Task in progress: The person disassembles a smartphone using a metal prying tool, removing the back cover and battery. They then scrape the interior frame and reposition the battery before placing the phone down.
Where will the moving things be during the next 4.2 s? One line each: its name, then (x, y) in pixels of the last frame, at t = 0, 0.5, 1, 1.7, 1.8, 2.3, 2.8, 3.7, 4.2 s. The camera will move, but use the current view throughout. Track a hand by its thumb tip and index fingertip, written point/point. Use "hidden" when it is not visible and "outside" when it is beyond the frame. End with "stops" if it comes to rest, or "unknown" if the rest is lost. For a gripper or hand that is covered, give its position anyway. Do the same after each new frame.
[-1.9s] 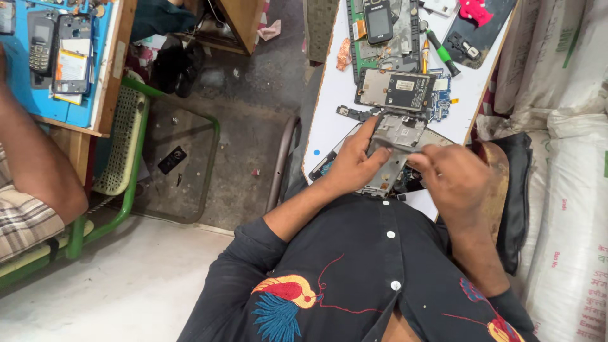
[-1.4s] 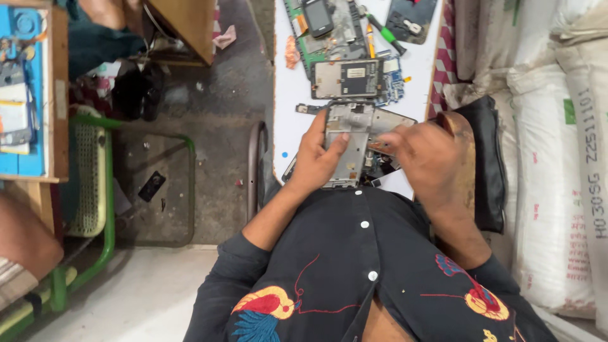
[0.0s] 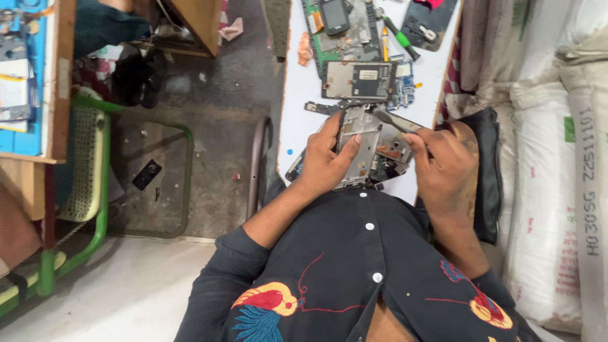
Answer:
metal prying tool: (399, 128) (392, 126) (442, 113) (424, 142) (451, 113) (375, 178) (429, 164) (410, 163) (408, 166)
silver phone mid-frame: (357, 146) (355, 145) (344, 139) (318, 119) (315, 120) (347, 135) (404, 126) (378, 131) (376, 133)
black smartphone with labelled battery bay: (358, 81) (358, 81) (358, 81) (358, 81) (358, 81) (358, 81) (358, 81) (356, 83) (345, 81)
left hand: (358, 136)/(355, 110) (355, 137)/(352, 111) (344, 131)/(341, 107) (290, 114)/(300, 97) (287, 113)/(295, 97) (329, 124)/(338, 109) (330, 106)/(312, 60) (329, 105)/(330, 60) (328, 103)/(311, 61)
right hand: (407, 133)/(415, 130) (406, 131)/(412, 129) (443, 112)/(450, 120) (412, 139)/(415, 137) (446, 120)/(455, 117) (357, 185)/(378, 127) (413, 163)/(437, 119) (390, 164)/(405, 119) (389, 165)/(402, 127)

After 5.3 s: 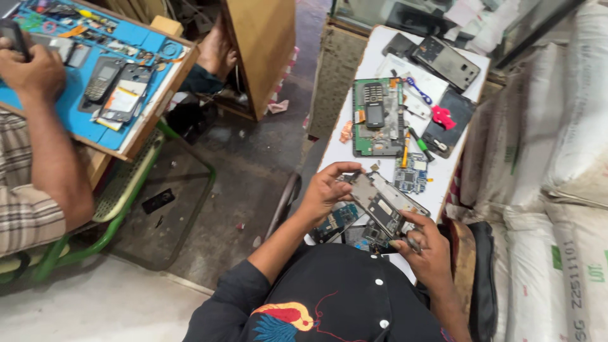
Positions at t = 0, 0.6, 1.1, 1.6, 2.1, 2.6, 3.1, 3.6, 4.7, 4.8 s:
metal prying tool: (409, 242) (398, 238) (423, 199) (401, 206) (404, 207) (430, 205) (462, 196) (410, 194) (435, 208) (425, 215)
black smartphone with labelled battery bay: (376, 202) (388, 183) (393, 191) (389, 214) (395, 206) (393, 213) (384, 191) (389, 195) (349, 167) (354, 177)
left hand: (347, 184)/(358, 166) (372, 174)/(399, 163) (376, 171)/(407, 181) (383, 191)/(399, 198) (382, 188)/(402, 196) (385, 192)/(395, 204) (367, 173)/(391, 176) (368, 169)/(402, 180) (323, 156)/(347, 144) (336, 162)/(352, 151)
right hand: (390, 243)/(403, 212) (389, 235)/(404, 209) (426, 212)/(431, 190) (411, 230)/(406, 219) (431, 231)/(416, 212) (434, 222)/(432, 207) (462, 216)/(460, 206) (412, 212)/(410, 200) (421, 221)/(434, 203) (402, 227)/(421, 203)

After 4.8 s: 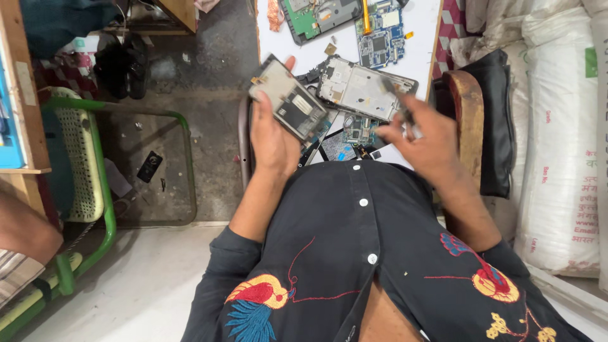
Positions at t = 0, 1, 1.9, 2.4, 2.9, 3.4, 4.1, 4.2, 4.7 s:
metal prying tool: (401, 105) (380, 138) (400, 126) (412, 118) (420, 95) (416, 98) (420, 104) (422, 102) (425, 116)
silver phone mid-frame: (366, 89) (355, 114) (357, 114) (360, 123) hidden hidden hidden hidden hidden
black smartphone with labelled battery bay: (289, 99) (365, 102) (371, 100) (366, 95) (335, 131) (335, 143) (336, 151) stops
left hand: (259, 90)/(280, 60) (324, 95)/(339, 76) (351, 90)/(336, 60) (350, 89)/(348, 66) (320, 130)/(312, 95) (317, 147)/(313, 100) (322, 155)/(319, 114) (320, 153)/(319, 115) (321, 154)/(316, 110)
right hand: (377, 131)/(392, 91) (369, 133)/(392, 83) (372, 132)/(387, 93) (384, 135)/(404, 93) (398, 131)/(420, 90) (402, 136)/(416, 88) (403, 135)/(415, 106) (406, 133)/(418, 105) (401, 138)/(414, 94)

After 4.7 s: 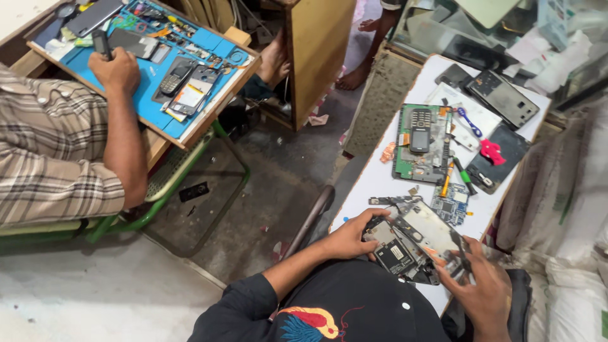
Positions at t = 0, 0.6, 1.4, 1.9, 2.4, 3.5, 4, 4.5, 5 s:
metal prying tool: (465, 261) (453, 254) (450, 252) (455, 251) (454, 248) (460, 251) (463, 251) (464, 252) (477, 243)
black smartphone with labelled battery bay: (389, 248) (396, 246) (397, 251) (398, 251) (395, 249) (396, 251) (395, 251) (396, 252) (401, 255)
left hand: (375, 244)/(388, 212) (379, 253)/(392, 208) (379, 256)/(394, 211) (378, 258)/(393, 207) (375, 259)/(392, 205) (375, 258)/(391, 207) (376, 259)/(393, 213) (376, 258)/(395, 218) (379, 258)/(399, 220)
right hand: (440, 268)/(464, 241) (432, 264)/(449, 250) (427, 262)/(443, 245) (430, 261)/(453, 237) (429, 260)/(445, 246) (432, 261)/(453, 238) (433, 263)/(453, 242) (434, 262)/(449, 246) (428, 241)/(420, 215)

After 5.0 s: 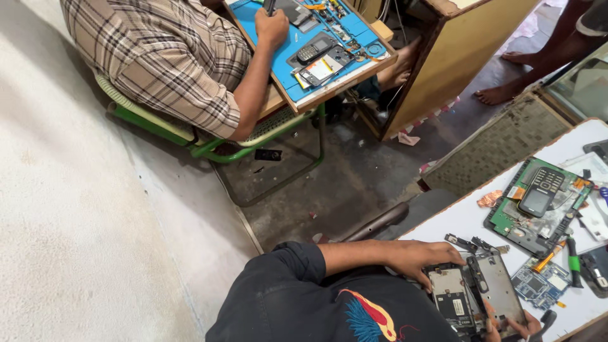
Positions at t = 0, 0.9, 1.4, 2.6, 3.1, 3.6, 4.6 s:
metal prying tool: (541, 327) (541, 326) (543, 328) (528, 324) (514, 320) stops
right hand: (482, 300)/(484, 271) (486, 289)/(497, 271) (494, 306)/(521, 299) (487, 319)/(507, 308) (480, 315)/(511, 303) (478, 318)/(498, 312) (480, 319)/(501, 313)

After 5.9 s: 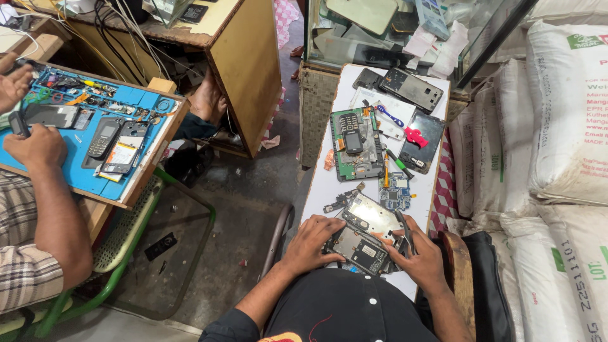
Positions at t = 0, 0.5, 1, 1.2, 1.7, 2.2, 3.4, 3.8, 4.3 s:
right hand: (387, 248)/(395, 233) (386, 247)/(395, 233) (387, 246)/(396, 232) (387, 246)/(396, 233) (387, 248)/(397, 230) (386, 246)/(398, 225) (387, 247)/(398, 226) (388, 247)/(405, 216) (387, 249)/(397, 236)

